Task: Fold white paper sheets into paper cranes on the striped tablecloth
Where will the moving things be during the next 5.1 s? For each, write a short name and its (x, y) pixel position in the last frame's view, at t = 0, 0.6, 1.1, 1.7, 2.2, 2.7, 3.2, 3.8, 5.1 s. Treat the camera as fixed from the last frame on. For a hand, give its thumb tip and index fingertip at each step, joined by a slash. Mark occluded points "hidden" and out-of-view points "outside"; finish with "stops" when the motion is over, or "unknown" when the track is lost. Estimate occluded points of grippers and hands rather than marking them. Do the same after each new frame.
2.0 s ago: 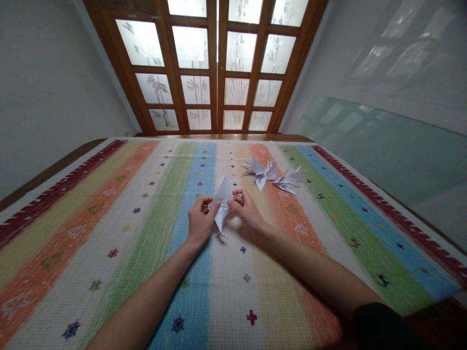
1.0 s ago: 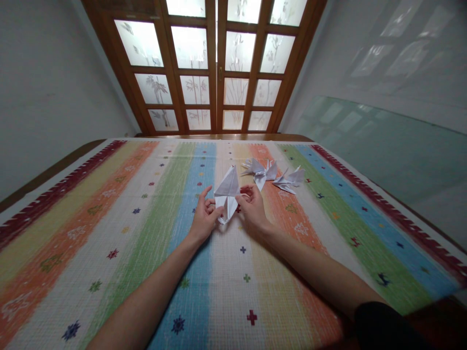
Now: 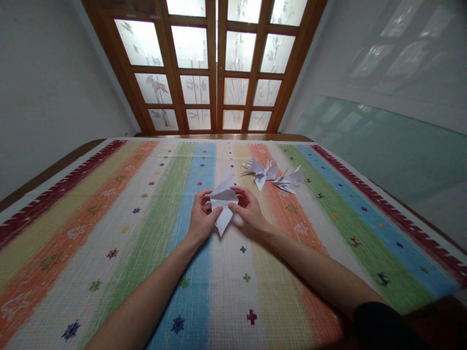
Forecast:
white paper crane (origami sheet): (224, 202) (218, 206) (229, 203) (210, 203) (209, 202) (215, 206) (221, 196) (208, 208) (163, 184)
left hand: (224, 208)/(213, 194) (214, 198)/(209, 201) (231, 223)/(221, 196) (192, 191)/(191, 199) (185, 191)/(186, 197) (191, 191)/(189, 194) (196, 194)/(208, 188) (194, 205)/(183, 193) (180, 190)/(172, 180)
right hand: (228, 206)/(231, 191) (227, 210)/(226, 212) (231, 196)/(235, 205) (229, 204)/(234, 210) (236, 203)/(237, 205) (234, 209)/(226, 214) (238, 187)/(234, 184) (210, 211)/(209, 187) (260, 173)/(254, 174)

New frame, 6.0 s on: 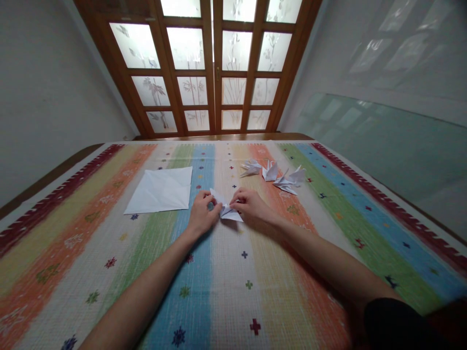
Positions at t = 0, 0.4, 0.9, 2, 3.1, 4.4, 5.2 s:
white paper crane (origami sheet): (227, 209) (226, 209) (231, 199) (223, 205) (232, 210) (223, 200) (230, 200)
left hand: (220, 204)/(218, 207) (211, 208)/(211, 208) (214, 213)/(220, 204) (218, 197)/(216, 198) (226, 206)/(222, 209) (222, 204)/(218, 213) (224, 203)/(221, 191)
right hand: (229, 206)/(229, 208) (233, 206)/(232, 209) (237, 199)/(237, 200) (223, 206)/(233, 203) (228, 198)/(231, 197) (224, 203)/(235, 207) (226, 211)/(230, 212)

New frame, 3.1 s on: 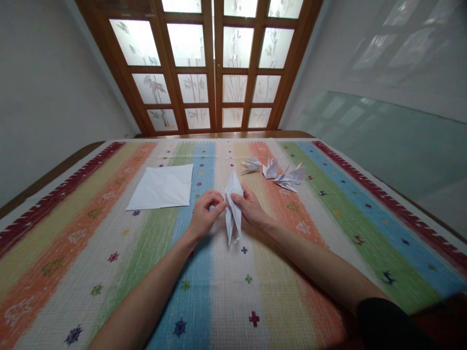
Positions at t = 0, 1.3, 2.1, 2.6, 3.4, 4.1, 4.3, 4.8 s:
white paper crane (origami sheet): (233, 205) (224, 196) (231, 195) (226, 196) (216, 194) (223, 193) (224, 192) (235, 202)
left hand: (227, 202)/(223, 206) (223, 200)/(219, 210) (225, 200)/(222, 187) (216, 191)/(209, 193) (224, 200)/(218, 197) (218, 198)/(211, 190) (217, 197)/(210, 190) (224, 210)/(226, 193)
right hand: (229, 194)/(232, 193) (224, 199)/(236, 204) (227, 207)/(231, 209) (228, 205)/(234, 203) (227, 203)/(230, 199) (233, 191)/(239, 194) (236, 187)/(243, 190) (241, 189)/(250, 182)

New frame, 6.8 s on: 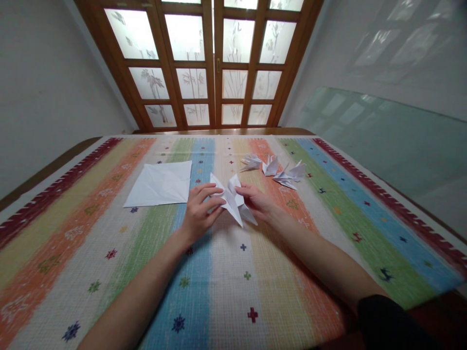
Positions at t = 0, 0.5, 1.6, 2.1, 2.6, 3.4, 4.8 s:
white paper crane (origami sheet): (231, 198) (223, 200) (214, 194) (205, 196) (203, 192) (223, 207) (223, 208)
left hand: (225, 205)/(225, 206) (213, 187)/(209, 193) (210, 194)/(206, 190) (192, 193)/(193, 179) (186, 191)/(190, 172) (201, 201)/(193, 188) (196, 201)/(198, 202)
right hand: (233, 189)/(232, 188) (230, 200)/(227, 195) (239, 178)/(230, 193) (231, 194)/(230, 193) (236, 190)/(234, 189) (241, 197)/(244, 174) (236, 223)/(238, 194)

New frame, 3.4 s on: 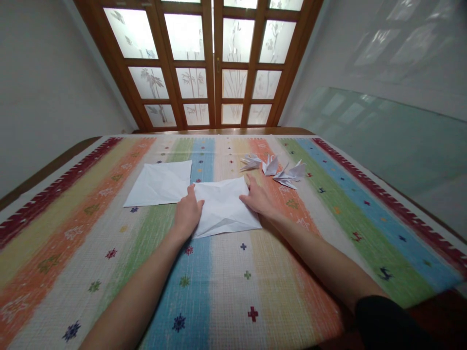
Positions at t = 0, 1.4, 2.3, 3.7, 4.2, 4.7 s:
white paper crane (origami sheet): (223, 207) (223, 208) (165, 183) (161, 184) stops
white paper crane: (252, 162) (252, 162) (243, 162) (226, 189) stops
left hand: (200, 200)/(193, 187) (196, 201)/(198, 202) (156, 172)/(148, 167) (228, 198)/(222, 185) (221, 193)/(219, 191) (225, 194)/(213, 191)
right hand: (241, 196)/(244, 174) (236, 223)/(237, 194) (248, 172)/(243, 173) (228, 195)/(231, 188) (229, 197)/(228, 196) (230, 194)/(230, 184)

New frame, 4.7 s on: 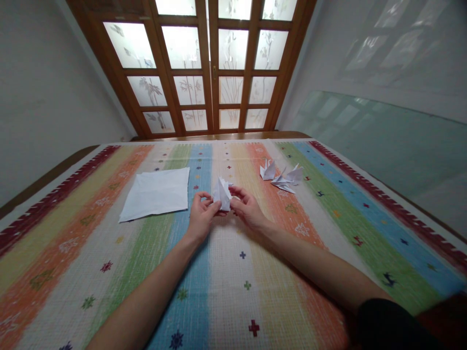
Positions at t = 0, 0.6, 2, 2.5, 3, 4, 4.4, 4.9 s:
white paper crane: (224, 195) (223, 195) (224, 200) (226, 196) (229, 198) (225, 208) (226, 209) (224, 203)
left hand: (223, 201)/(211, 198) (225, 206)/(223, 207) (221, 209)/(223, 200) (229, 207)/(225, 212) (225, 206)/(223, 192) (227, 211)/(225, 205) (223, 209)/(213, 213) (227, 208)/(212, 198)
right hand: (228, 201)/(228, 191) (228, 201)/(234, 204) (227, 201)/(232, 203) (235, 194)/(238, 194) (232, 201)/(234, 199) (227, 201)/(236, 198) (228, 203)/(227, 197) (229, 203)/(231, 192)

